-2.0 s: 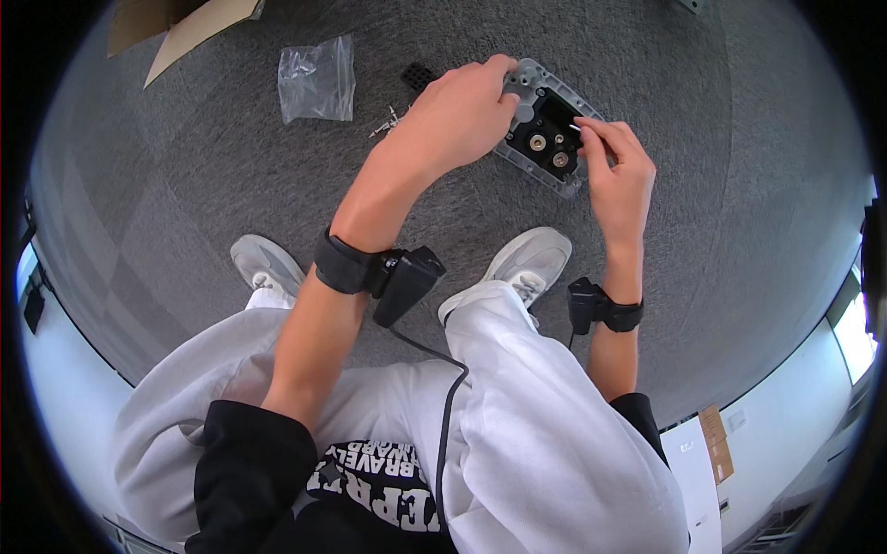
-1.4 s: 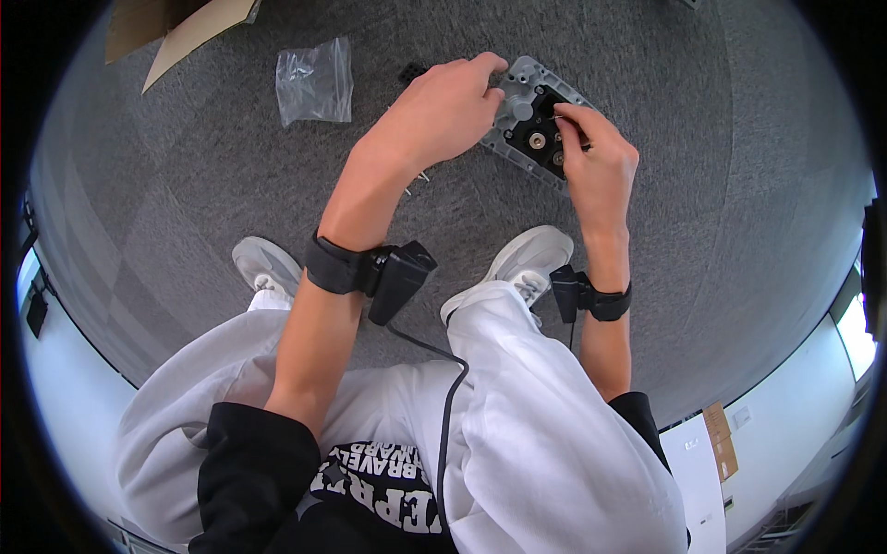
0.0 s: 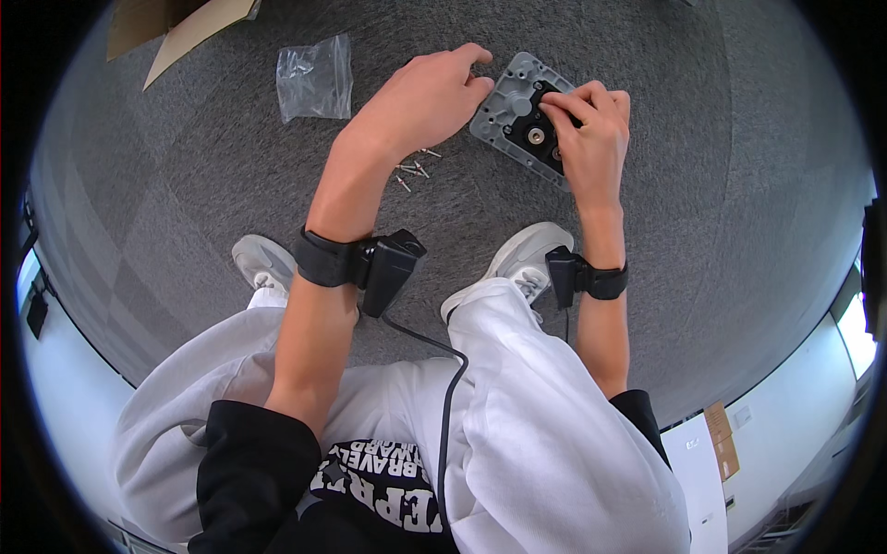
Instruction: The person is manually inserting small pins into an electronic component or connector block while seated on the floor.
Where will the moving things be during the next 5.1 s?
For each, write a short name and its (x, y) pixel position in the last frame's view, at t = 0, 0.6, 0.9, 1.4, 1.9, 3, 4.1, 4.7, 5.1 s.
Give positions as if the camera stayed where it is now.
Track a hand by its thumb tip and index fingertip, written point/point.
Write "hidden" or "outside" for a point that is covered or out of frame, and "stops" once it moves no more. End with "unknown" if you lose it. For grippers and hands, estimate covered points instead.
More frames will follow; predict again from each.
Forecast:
small silver pin: (541, 104) (563, 93) hidden hidden hidden hidden hidden hidden hidden
small silver pin: hidden hidden hidden hidden hidden (571, 115) (554, 96) hidden hidden
left hand: (483, 78)/(483, 53) (399, 96)/(389, 75) (401, 109)/(384, 93) (401, 106)/(394, 98) (406, 110)/(399, 103) (468, 105)/(470, 96) (389, 104)/(379, 94) (389, 115)/(376, 107) (468, 98)/(456, 104)
right hand: (549, 102)/(549, 97) (570, 100)/(570, 92) (543, 100)/(543, 92) (517, 109)/(517, 102) (503, 121)/(501, 113) (586, 118)/(588, 115) (561, 105)/(561, 95) (544, 110)/(544, 102) (506, 127)/(510, 102)

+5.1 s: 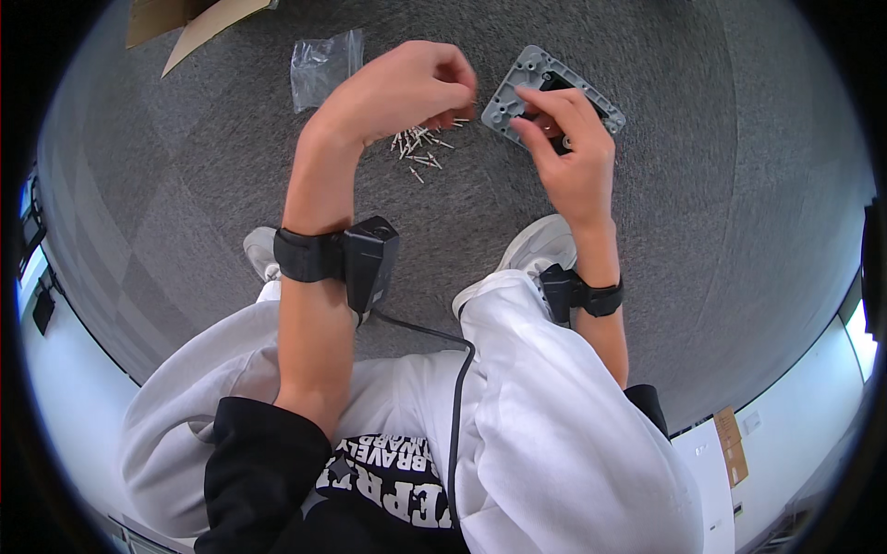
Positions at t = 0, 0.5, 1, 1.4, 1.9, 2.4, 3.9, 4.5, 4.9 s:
small silver pin: hidden (519, 113) (581, 104) (566, 104) (569, 99) hidden hidden hidden hidden
small silver pin: hidden hidden hidden hidden hidden hidden (515, 118) (579, 99) (564, 103)
left hand: (479, 88)/(468, 95) (521, 98)/(511, 104) (436, 58)/(433, 58) (416, 92)/(401, 91) (403, 97)/(389, 92) (389, 108)/(375, 98) (509, 107)/(508, 117) (413, 51)/(421, 52) (418, 56)/(427, 58)
right hand: (517, 116)/(520, 91) (520, 114)/(525, 110) (596, 109)/(599, 107) (575, 105)/(578, 105) (574, 103)/(576, 97) (570, 100)/(571, 95) (521, 119)/(525, 115) (593, 102)/(599, 102) (572, 102)/(578, 105)

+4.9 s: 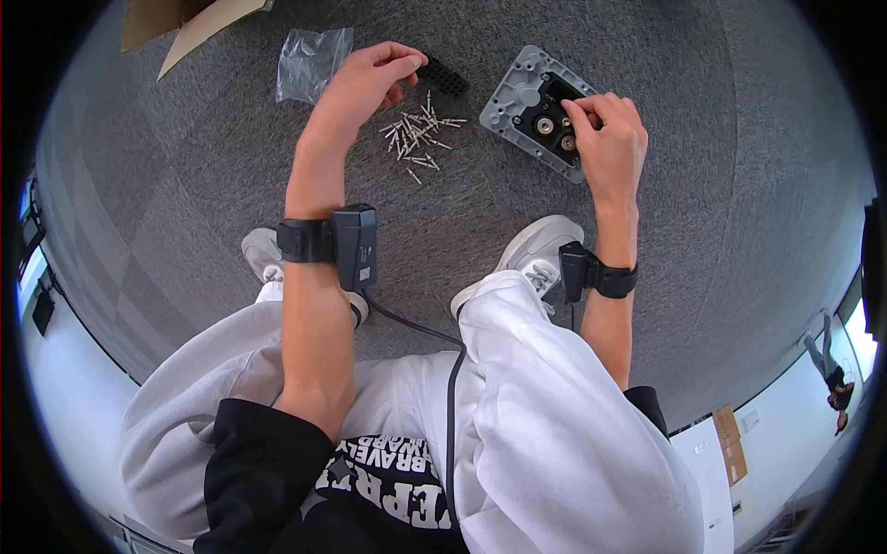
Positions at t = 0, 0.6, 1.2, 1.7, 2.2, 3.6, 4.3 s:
small silver pin: hidden hidden (410, 105) (517, 108) (572, 101) hidden hidden
left hand: (415, 56)/(424, 58) (400, 116)/(389, 103) (399, 102)/(393, 96) (517, 101)/(510, 106) (503, 100)/(501, 103) (434, 99)/(408, 99) (495, 161)/(482, 159)
right hand: (569, 102)/(576, 104) (572, 97)/(576, 101) (586, 97)/(588, 103) (501, 127)/(519, 92) (582, 107)/(584, 96) (576, 104)/(574, 98) (522, 151)/(524, 141)

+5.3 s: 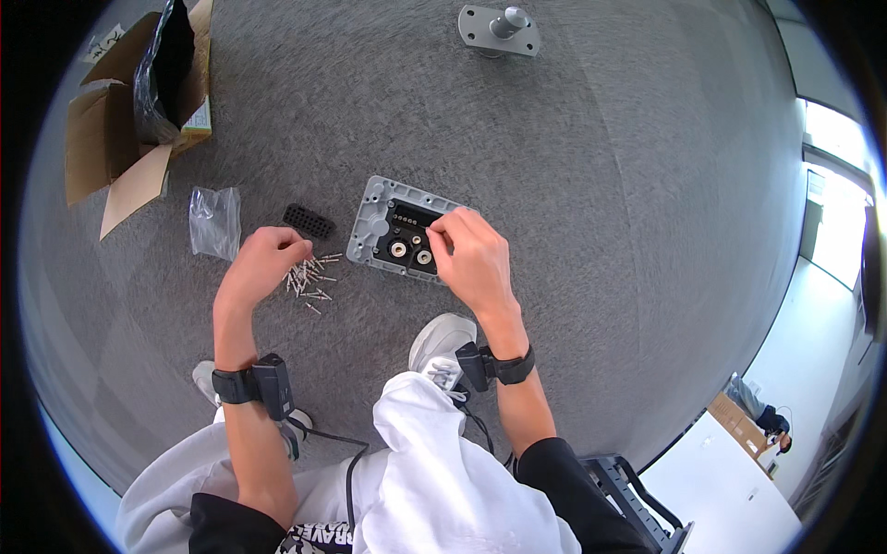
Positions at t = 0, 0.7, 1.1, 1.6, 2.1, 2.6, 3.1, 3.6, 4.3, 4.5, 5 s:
small silver pin: hidden hidden hidden hidden hidden hidden hidden hidden hidden (311, 237) (362, 243)
left hand: (305, 242)/(301, 252) (310, 253)/(291, 251) (309, 243)/(301, 245) (323, 236)/(315, 245) (356, 274)/(332, 258) (384, 268)/(358, 257) (275, 234)/(265, 242) (286, 243)/(272, 241) (306, 249)/(298, 248) (302, 244)/(295, 244) (352, 228)/(352, 238)
right hand: (434, 229)/(440, 230) (430, 223)/(430, 219) (409, 222)/(408, 218) (348, 264)/(344, 246) (358, 280)/(357, 270) (378, 278)/(380, 272) (448, 228)/(452, 228) (441, 223)/(443, 221) (434, 223)/(434, 220) (427, 227)/(426, 222) (364, 249)/(367, 238)

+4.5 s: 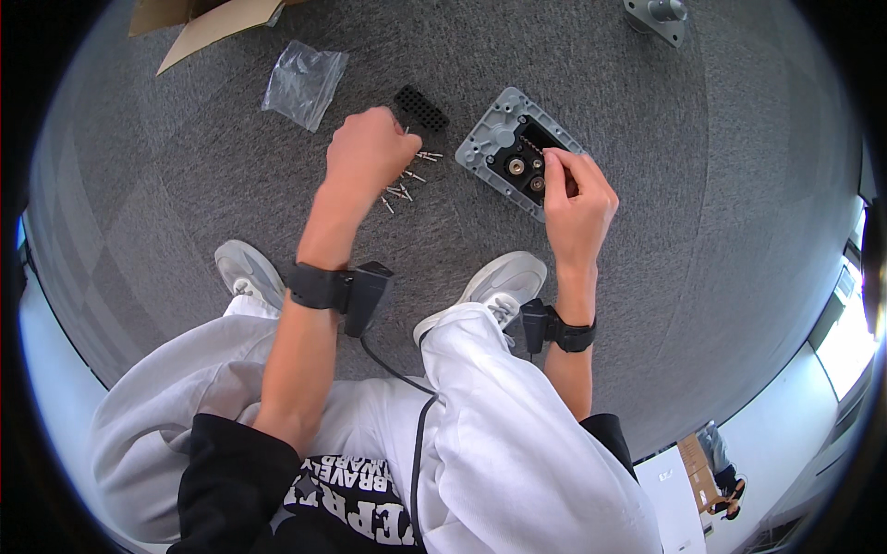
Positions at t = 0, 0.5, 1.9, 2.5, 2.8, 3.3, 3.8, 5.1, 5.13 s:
small silver pin: (406, 130) (490, 144) (551, 161) (549, 155) (549, 154) hidden hidden hidden hidden
left hand: (394, 134)/(384, 133) (484, 125)/(480, 136) (437, 111)/(397, 121) (423, 127)/(392, 133) (411, 145)/(395, 144) (468, 143)/(453, 141) (523, 178)/(489, 163) (391, 136)/(374, 130) (392, 139)/(374, 134)
right hand: (548, 156)/(547, 150) (488, 151)/(498, 140) (558, 159)/(564, 171) (555, 155)/(560, 168) (556, 155)/(561, 167) (554, 153)/(556, 154) (517, 175)/(518, 168) (561, 164)/(564, 163) (561, 164)/(564, 163)

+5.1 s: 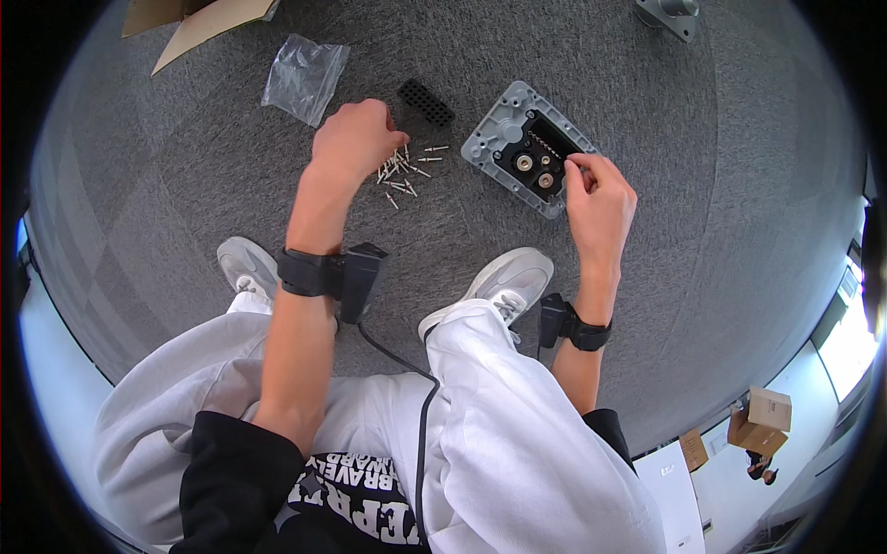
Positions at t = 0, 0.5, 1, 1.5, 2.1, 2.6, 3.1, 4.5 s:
small silver pin: hidden hidden (458, 155) (501, 160) (580, 166) (573, 163) (567, 164) hidden
left hand: (399, 134)/(381, 128) (400, 144)/(394, 139) (455, 135)/(444, 149) (493, 145)/(480, 150) (398, 133)/(387, 129) (395, 154)/(387, 139) (397, 157)/(390, 138) (440, 167)/(436, 152)
right hand: (571, 162)/(574, 160) (575, 159)/(577, 155) (544, 161)/(546, 151) (508, 168)/(514, 160) (590, 171)/(593, 173) (581, 167)/(584, 169) (577, 165)/(579, 163) (554, 153)/(554, 146)

